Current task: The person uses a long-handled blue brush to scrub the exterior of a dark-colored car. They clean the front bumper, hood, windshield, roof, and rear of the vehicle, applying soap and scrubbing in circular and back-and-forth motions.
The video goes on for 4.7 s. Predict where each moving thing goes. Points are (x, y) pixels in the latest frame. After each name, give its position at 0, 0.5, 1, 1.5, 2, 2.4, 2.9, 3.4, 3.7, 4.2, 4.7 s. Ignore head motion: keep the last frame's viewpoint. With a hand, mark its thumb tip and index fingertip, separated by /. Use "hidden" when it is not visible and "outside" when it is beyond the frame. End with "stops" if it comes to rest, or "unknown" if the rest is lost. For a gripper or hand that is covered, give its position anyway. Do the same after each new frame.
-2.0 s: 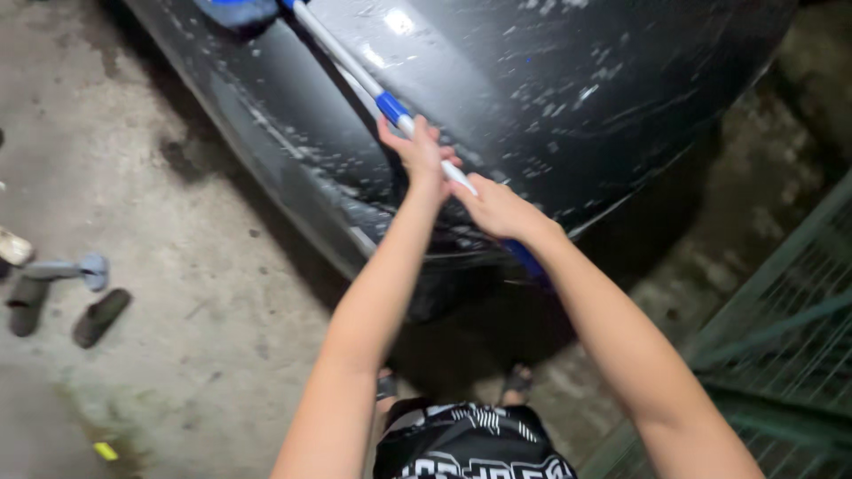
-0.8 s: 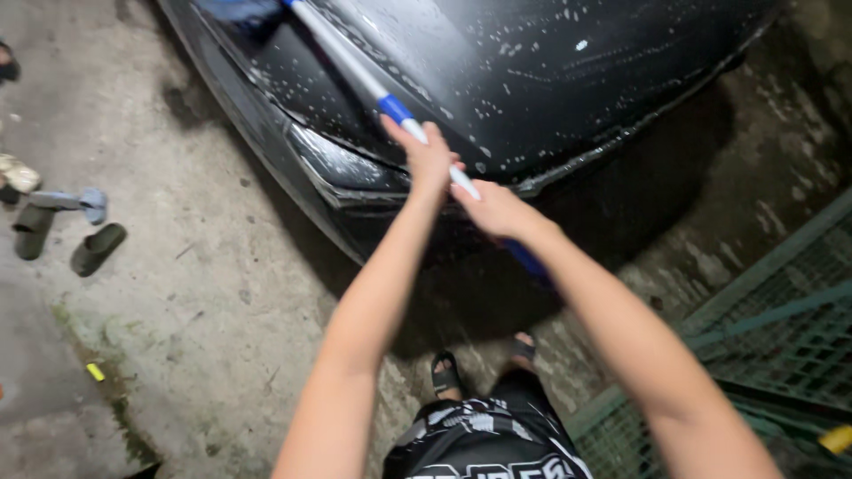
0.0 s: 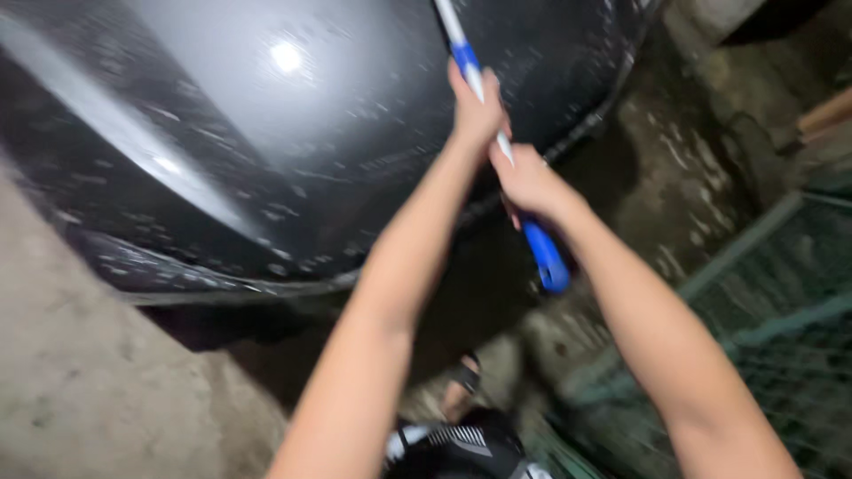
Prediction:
long-handled blue car wash brush: (465, 59) (471, 17) outside outside outside outside outside outside outside outside outside
left hand: (490, 65)/(452, 48) (442, 12)/(446, 16) outside outside outside outside outside outside outside outside outside
right hand: (491, 143)/(495, 178) (537, 96)/(547, 122) (644, 3)/(649, 43) outside outside outside outside outside outside outside outside

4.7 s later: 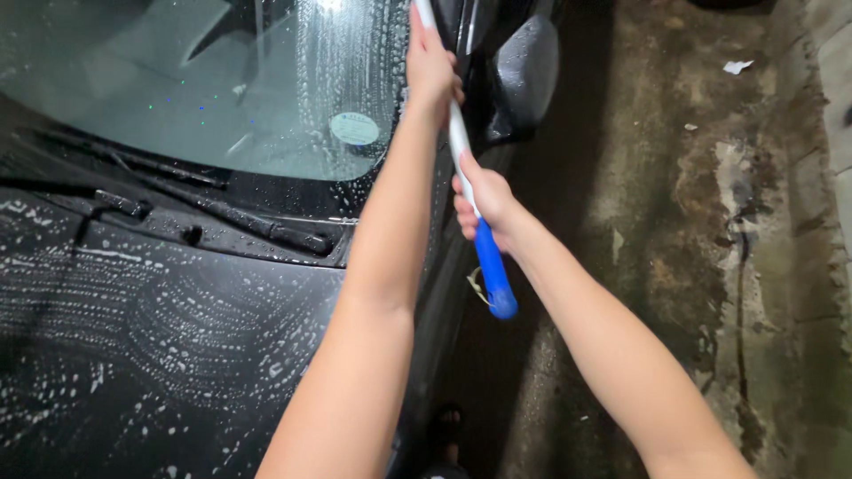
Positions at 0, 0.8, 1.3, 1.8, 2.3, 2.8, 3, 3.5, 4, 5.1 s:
long-handled blue car wash brush: (441, 73) (483, 93) outside (429, 48) (463, 94) (473, 81) (407, 129) (327, 135) (233, 152) (246, 170)
black windshield wiper: (180, 196) (180, 196) (180, 196) (180, 196) (180, 196) (180, 196) (180, 196) (180, 196) (176, 180) (146, 190)
left hand: (430, 26)/(421, 4) (468, 68)/(445, 51) outside (402, 30)/(372, 25) (444, 78)/(412, 71) (465, 61)/(438, 45) (387, 112)/(357, 106) (309, 119)/(284, 115) (229, 171)/(207, 178) (182, 188)/(194, 196)
right hand: (466, 151)/(462, 190) (518, 175)/(511, 204) (534, 42)/(528, 83) (472, 107)/(488, 137) (507, 125)/(515, 165) (512, 126)/(518, 168) (446, 157)/(467, 190) (367, 161)/(383, 190) (264, 191)/(280, 221) (275, 204)/(292, 235)

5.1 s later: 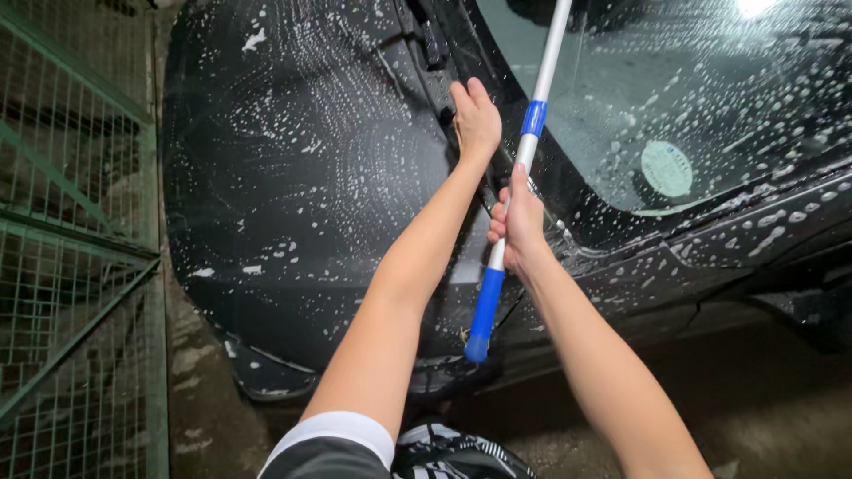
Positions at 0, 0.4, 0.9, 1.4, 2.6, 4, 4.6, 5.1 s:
long-handled blue car wash brush: (534, 118) (535, 112) (535, 123) (570, 145) outside outside outside outside
black windshield wiper: (453, 60) (454, 70) (457, 80) (499, 159) stops
left hand: (473, 80)/(470, 90) (473, 83)/(474, 100) (480, 108)/(480, 113) (547, 128)/(520, 147) outside outside outside outside
right hand: (522, 164)/(506, 197) (525, 156)/(506, 190) (523, 162)/(505, 195) (562, 203)/(548, 221) (755, 63)/(708, 109) outside outside outside

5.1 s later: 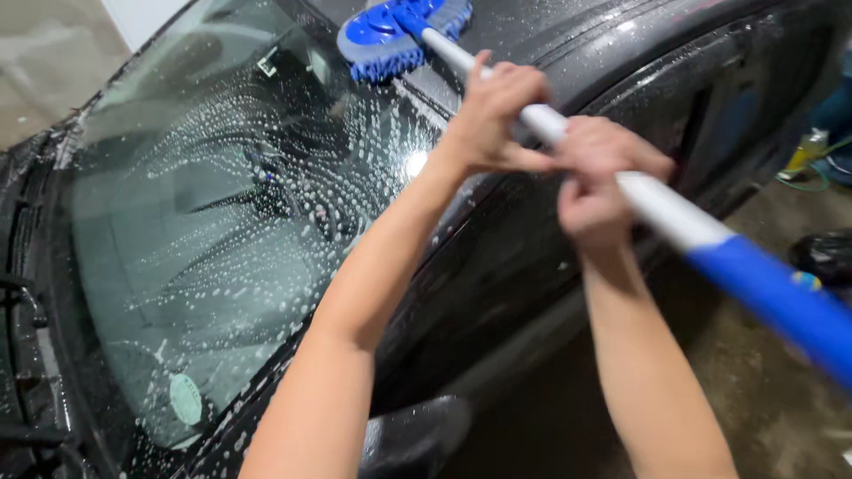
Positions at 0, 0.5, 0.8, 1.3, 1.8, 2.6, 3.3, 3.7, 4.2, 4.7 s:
long-handled blue car wash brush: (516, 101) (509, 94) (540, 103) (441, 25) (549, 115) (597, 208) (681, 154) (637, 202) (692, 178) (834, 156)
left hand: (549, 155)/(533, 112) (523, 94)/(499, 96) (542, 98)/(526, 99) (451, 33)/(437, 26) (550, 114)/(528, 116) (583, 212)/(581, 204) (660, 169)/(673, 149) (625, 211)/(631, 195) (690, 181)/(703, 172) (790, 111)/(785, 122)
right hand: (577, 164)/(564, 162) (538, 133)/(549, 149) (584, 137)/(595, 156) (450, 44)/(463, 54) (572, 168)/(593, 181) (651, 224)/(608, 207) (695, 190)/(677, 183) (684, 234)/(646, 206) (702, 182)/(696, 198) outside

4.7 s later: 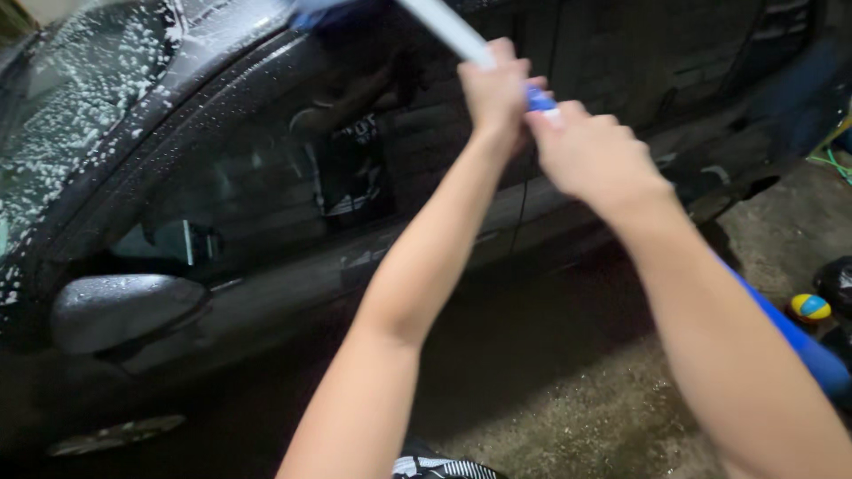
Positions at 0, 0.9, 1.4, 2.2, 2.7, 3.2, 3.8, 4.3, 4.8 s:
long-handled blue car wash brush: (535, 100) (380, 107) (662, 63) outside outside outside outside outside outside
left hand: (509, 42)/(513, 57) (345, 69)/(354, 87) (662, 50)/(666, 54) outside outside outside outside outside outside
right hand: (539, 115)/(570, 121) (394, 116)/(415, 110) (666, 69)/(673, 83) outside outside outside outside outside outside

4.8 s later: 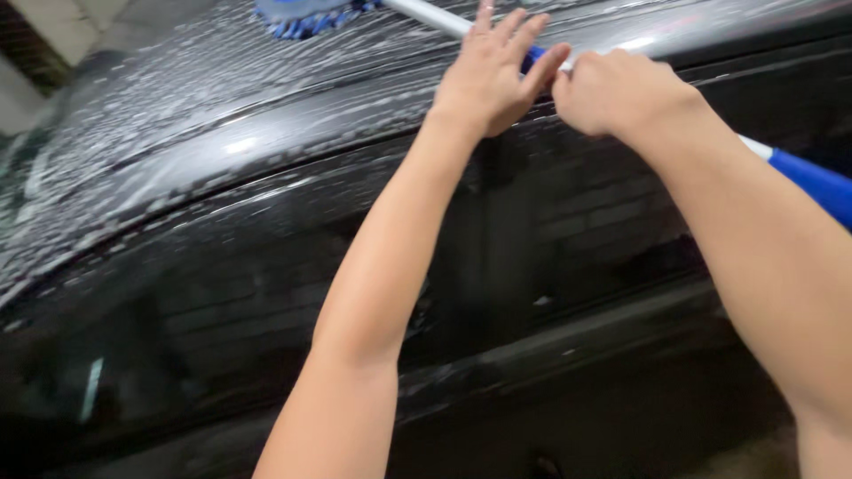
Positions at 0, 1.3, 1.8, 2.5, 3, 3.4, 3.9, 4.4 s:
long-handled blue car wash brush: (535, 57) outside (597, 20) (572, 59) outside outside (653, 64) outside
left hand: (551, 75)/(560, 39) outside (578, 38)/(589, 11) (558, 78)/(570, 51) outside/(834, 18) outside (610, 47)/(594, 50) (820, 16)/(781, 15)
right hand: (563, 79)/(584, 86) (660, 5)/(669, 16) (614, 34)/(627, 44) (593, 70)/(611, 80) outside unknown

